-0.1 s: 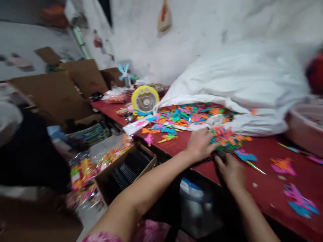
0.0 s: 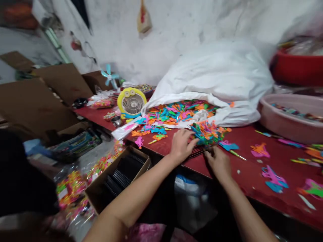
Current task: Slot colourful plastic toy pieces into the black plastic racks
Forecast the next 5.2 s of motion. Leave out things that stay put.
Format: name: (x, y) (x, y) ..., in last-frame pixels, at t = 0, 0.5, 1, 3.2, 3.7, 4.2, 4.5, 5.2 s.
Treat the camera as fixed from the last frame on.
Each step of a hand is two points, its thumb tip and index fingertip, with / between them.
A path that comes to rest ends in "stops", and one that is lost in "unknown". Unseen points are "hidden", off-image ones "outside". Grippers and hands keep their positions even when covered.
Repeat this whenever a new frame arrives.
black plastic rack with toys: (200, 150) (200, 148) (203, 149) hidden (215, 164) (213, 165) (216, 164) (227, 163)
bunch of blue and pink toy pieces: (230, 147) (230, 147) (230, 147) (254, 167) (253, 168) (244, 166) (235, 163) (228, 159)
left hand: (199, 140)/(197, 134) (202, 155)/(203, 149) (197, 155)/(197, 147) unknown
right hand: (207, 152)/(207, 153) (217, 153)/(213, 148) (238, 156)/(233, 152) (236, 168)/(235, 172) (233, 169)/(233, 180) (225, 168)/(230, 184) (223, 168)/(231, 180) (221, 170)/(220, 171)

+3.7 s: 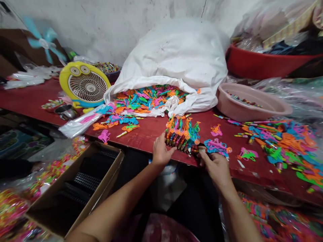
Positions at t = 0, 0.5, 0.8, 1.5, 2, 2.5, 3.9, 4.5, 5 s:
black plastic rack with toys: (186, 148) (184, 149) (186, 148) (196, 146) (197, 144) (197, 144) (180, 142) (173, 142) (174, 143)
bunch of blue and pink toy pieces: (215, 147) (208, 146) (202, 145) (196, 142) hidden hidden hidden hidden hidden
left hand: (175, 148)/(166, 131) (177, 150)/(164, 133) (177, 151)/(164, 133) (197, 151)/(198, 138) (199, 142)/(198, 142) (200, 144)/(198, 135) (176, 141)/(166, 133) (168, 139)/(169, 134) (168, 138)/(170, 128)
right hand: (200, 150)/(199, 159) (194, 151)/(197, 163) (192, 151)/(198, 160) (190, 152)/(189, 153) (189, 151)/(188, 153) (189, 153)/(186, 151) (245, 136)/(243, 133) unknown

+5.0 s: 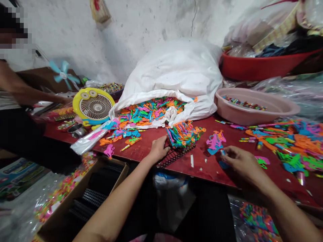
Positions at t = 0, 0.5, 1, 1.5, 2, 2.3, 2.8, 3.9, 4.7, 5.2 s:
black plastic rack with toys: (176, 153) (180, 150) (176, 150) (174, 152) (172, 151) (171, 150) (178, 142) stops
bunch of pink, blue and orange toy pieces: (216, 143) (193, 149) (193, 149) (194, 147) (186, 147) (182, 145) (175, 138) hidden hidden hidden
left hand: (169, 148)/(171, 138) (179, 149)/(164, 132) (185, 138)/(183, 138) (186, 138)/(181, 138) (185, 137)/(183, 137) (185, 138)/(182, 137) (178, 138)/(177, 133) (179, 145)/(173, 131) (177, 144)/(170, 136) (178, 145)/(176, 144)
right hand: (218, 153)/(221, 156) (190, 157)/(188, 154) (188, 157)/(188, 158) (187, 152)/(190, 152) (181, 153)/(184, 157) (180, 151)/(183, 152) (180, 148)/(181, 152) (195, 144)/(194, 143) stops

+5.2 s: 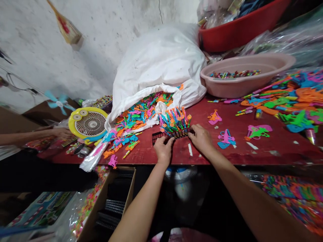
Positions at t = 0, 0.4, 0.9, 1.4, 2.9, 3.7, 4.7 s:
black plastic rack with toys: (172, 135) (172, 133) (172, 134) (171, 139) (174, 141) (177, 143) (179, 142)
left hand: (173, 138)/(171, 138) (171, 136)/(171, 141) (172, 138)/(171, 141) (173, 141)/(172, 140) (177, 145)/(176, 147) (182, 147)/(181, 148) (185, 146)/(183, 149)
right hand: (190, 133)/(189, 133) (190, 133)/(189, 134) (190, 134)/(189, 135) (191, 137)/(190, 138) (183, 142)/(195, 123) (180, 141)/(198, 121) (185, 140)/(191, 123)

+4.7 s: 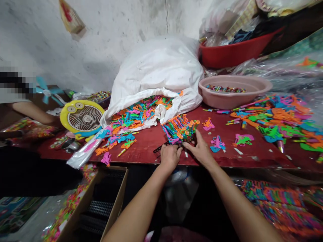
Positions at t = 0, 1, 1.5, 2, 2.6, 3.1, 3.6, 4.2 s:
black plastic rack with toys: (177, 143) (177, 143) (176, 144) (181, 147) (177, 141) (178, 137) stops
bunch of green and blue toy pieces: hidden hidden hidden hidden hidden (272, 131) (239, 126) (198, 140)
left hand: (182, 148)/(179, 150) (170, 150)/(167, 142) (176, 153)/(170, 144) (194, 165)/(187, 152) (194, 160)/(190, 146) (195, 148)/(190, 141) (195, 150)/(197, 145) (189, 149)/(192, 153)
right hand: (183, 142)/(190, 127) (178, 146)/(197, 126) (177, 142)/(190, 123) (190, 137)/(192, 127) (191, 140)/(188, 130) (265, 134)/(277, 137) (236, 129)/(236, 129) (189, 150)/(189, 142)

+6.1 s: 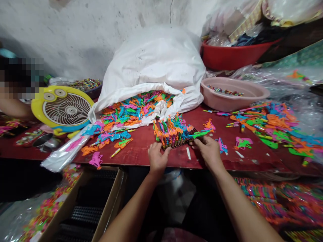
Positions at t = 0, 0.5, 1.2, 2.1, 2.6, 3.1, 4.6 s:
black plastic rack with toys: (177, 141) (177, 142) (175, 142) (184, 135) (180, 141) (175, 141) (178, 148)
bunch of green and blue toy pieces: (198, 135) (195, 131) (187, 131) hidden hidden hidden hidden
bunch of green and pink toy pieces: hidden hidden hidden hidden hidden (268, 133) (213, 134)
left hand: (168, 148)/(166, 149) (168, 148)/(166, 149) (161, 148)/(159, 146) (191, 129)/(190, 131) (178, 136)/(179, 137) (189, 155)/(195, 150) (174, 154)/(173, 149)
right hand: (193, 139)/(193, 139) (189, 135)/(192, 141) (187, 141)/(185, 139) (186, 142)/(185, 144) (194, 152)/(188, 145) (268, 139)/(263, 134) (216, 142)/(215, 142)

